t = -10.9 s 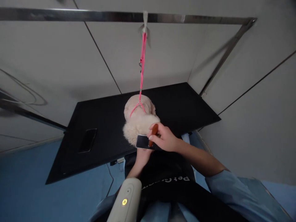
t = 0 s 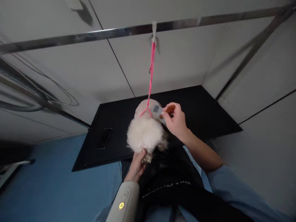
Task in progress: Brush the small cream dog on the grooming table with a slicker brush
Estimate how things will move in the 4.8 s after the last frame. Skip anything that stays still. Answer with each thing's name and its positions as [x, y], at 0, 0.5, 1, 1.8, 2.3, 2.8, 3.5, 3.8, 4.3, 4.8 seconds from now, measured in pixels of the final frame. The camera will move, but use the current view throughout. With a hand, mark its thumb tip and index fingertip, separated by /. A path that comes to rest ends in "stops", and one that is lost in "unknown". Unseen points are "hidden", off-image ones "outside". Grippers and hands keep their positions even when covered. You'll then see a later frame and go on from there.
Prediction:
slicker brush with wooden handle: [161, 112] [149, 119] [143, 121] [146, 131] [150, 111] [144, 126] [160, 113] [158, 117] [155, 118] [148, 128]
small cream dog: hidden [140, 130] hidden hidden [140, 128] [142, 129] [144, 130] [145, 129] [147, 128] [147, 127]
right hand: [156, 120]/[158, 115] [149, 120]/[153, 116] [150, 111]/[152, 108] [145, 131]/[148, 131] [146, 118]/[148, 116] [146, 123]/[147, 120] [154, 120]/[155, 118] [153, 122]/[154, 120] [153, 123]/[153, 121] [150, 125]/[150, 123]

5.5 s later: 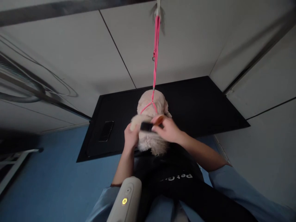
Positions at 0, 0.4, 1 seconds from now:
slicker brush with wooden handle: [151, 125] [149, 124] [148, 130]
left hand: [140, 124]/[137, 124] [140, 123]/[142, 124] [136, 123]/[144, 126]

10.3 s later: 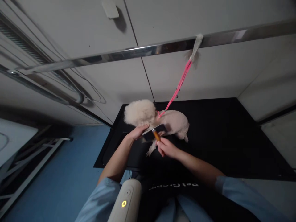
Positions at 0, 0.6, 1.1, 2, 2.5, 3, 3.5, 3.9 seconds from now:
slicker brush with wooden handle: [155, 134] [169, 166] [153, 146] [170, 143] [169, 143] [179, 136] [163, 147] [173, 140]
small cream dog: [157, 121] [164, 130] [163, 129] [165, 134] stops
left hand: [152, 125]/[154, 124] [160, 135]/[151, 138] [153, 123]/[151, 122] [154, 144]/[155, 137] [158, 151]/[159, 139] [160, 149]/[160, 139] [158, 146]/[157, 141] [158, 146]/[157, 141]
right hand: [156, 147]/[157, 150] [172, 173]/[171, 171] [160, 155]/[157, 151] [173, 148]/[171, 147] [177, 147]/[175, 146] [180, 142]/[179, 143] [177, 146]/[177, 147] [180, 144]/[178, 145]

